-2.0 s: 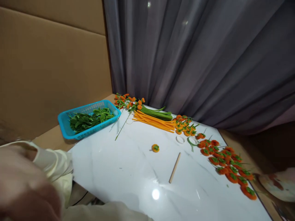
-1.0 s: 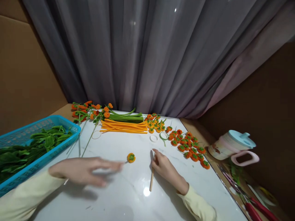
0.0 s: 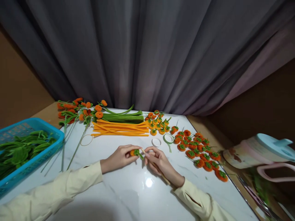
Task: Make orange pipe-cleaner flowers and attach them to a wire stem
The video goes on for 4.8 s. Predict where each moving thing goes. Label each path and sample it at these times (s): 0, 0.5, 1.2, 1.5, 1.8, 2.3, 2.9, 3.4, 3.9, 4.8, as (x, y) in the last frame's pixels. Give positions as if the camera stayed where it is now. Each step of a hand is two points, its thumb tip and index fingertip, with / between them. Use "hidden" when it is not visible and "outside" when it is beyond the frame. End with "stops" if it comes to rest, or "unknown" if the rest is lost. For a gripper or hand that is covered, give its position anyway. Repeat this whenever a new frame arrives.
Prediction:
wooden stick: (157, 168) (156, 165) (155, 167) (154, 166) (154, 167) (155, 167) (158, 168) (156, 173) (156, 174) (156, 176)
left hand: (137, 156)/(141, 150) (140, 155)/(143, 145) (138, 148)/(140, 152) (138, 149)/(136, 153) (138, 155)/(136, 156) (138, 155)/(135, 155) (136, 148)/(134, 148) (137, 150)/(135, 149) (137, 152)/(135, 150) (137, 156)/(135, 152)
right hand: (147, 152)/(145, 154) (145, 152)/(145, 157) (144, 153)/(143, 159) (144, 154)/(145, 164) (143, 157)/(146, 164) (143, 159)/(145, 164) (151, 148)/(139, 147) (144, 155)/(138, 149) (143, 156)/(140, 154) (142, 156)/(140, 156)

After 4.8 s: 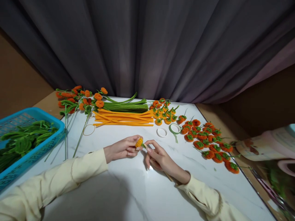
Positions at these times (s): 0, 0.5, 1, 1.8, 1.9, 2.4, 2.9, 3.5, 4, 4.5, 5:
yellow-orange pipe-cleaner flower with green base: (140, 142) (140, 144) (140, 143) (140, 146) (140, 146) (141, 149) (141, 158) (139, 153) (139, 155) (139, 152) (139, 152)
left hand: (142, 147)/(139, 143) (142, 145)/(140, 142) (142, 145)/(140, 142) (143, 146)/(141, 148) (144, 145)/(142, 149) (144, 146)/(142, 148) (145, 152)/(143, 154) (145, 147)/(143, 149) (143, 149)/(144, 150) (143, 146)/(141, 151) (144, 145)/(141, 150)
right hand: (147, 147)/(144, 147) (148, 145)/(145, 146) (148, 149)/(145, 149) (148, 151)/(143, 154) (149, 151)/(143, 153) (148, 152)/(144, 155) (147, 159)/(144, 162) (151, 156)/(144, 160) (151, 156)/(145, 159) (147, 153)/(143, 160) (145, 156)/(143, 160)

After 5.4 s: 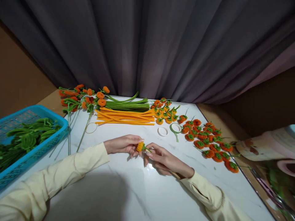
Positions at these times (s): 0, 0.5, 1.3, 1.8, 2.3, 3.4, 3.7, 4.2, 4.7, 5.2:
wooden stick: (164, 166) (164, 167) (165, 169) hidden hidden (164, 161) (165, 162) (165, 160) (164, 161) (162, 162)
left hand: (145, 141)/(142, 147) (145, 143)/(142, 148) (145, 146)/(144, 149) (148, 150)/(148, 152) (148, 151)/(150, 145) (146, 146)/(145, 141) (144, 145)/(142, 141) (141, 144)/(141, 140) (146, 146)/(147, 142) (140, 151)/(148, 143)
right hand: (148, 152)/(145, 154) (149, 150)/(145, 157) (146, 154)/(145, 161) (155, 160)/(148, 158) (150, 156)/(149, 158) (151, 149)/(147, 156) (150, 149)/(149, 157) (151, 145)/(149, 153) (146, 152)/(148, 145) (146, 153)/(146, 150)

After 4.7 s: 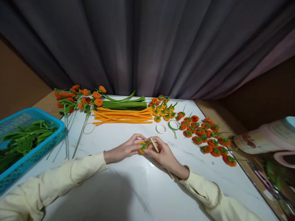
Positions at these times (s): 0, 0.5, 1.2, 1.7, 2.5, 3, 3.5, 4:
left hand: (144, 144)/(145, 140) (139, 150)/(146, 141) (139, 151)/(148, 147) (137, 150)/(145, 145) (143, 154)/(144, 147) (143, 155)/(145, 149) (143, 154)/(143, 148) (144, 148)/(146, 147)
right hand: (144, 150)/(146, 143) (145, 151)/(144, 148) (146, 150)/(143, 151) (145, 149)/(144, 149) (145, 152)/(146, 149) (143, 150)/(144, 151) (143, 150)/(145, 151) (143, 149)/(144, 149)

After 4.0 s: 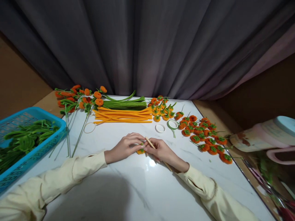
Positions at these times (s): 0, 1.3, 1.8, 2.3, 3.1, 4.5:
yellow-orange pipe-cleaner flower with green base: (141, 149) (133, 150) stops
wooden stick: (159, 155) (149, 144) stops
red-handled pliers: (282, 204) (282, 204) (288, 210) (201, 173) (153, 162) (152, 162)
left hand: (144, 147)/(146, 146) (141, 150)/(141, 153) (142, 149)/(139, 152) (142, 150)/(143, 154) (140, 149)/(138, 155) (141, 152)/(139, 157)
right hand: (143, 147)/(144, 147) (293, 218)/outside (277, 210)/(285, 208) (202, 173)/(186, 161) (152, 163)/(152, 149) (152, 164)/(148, 159)

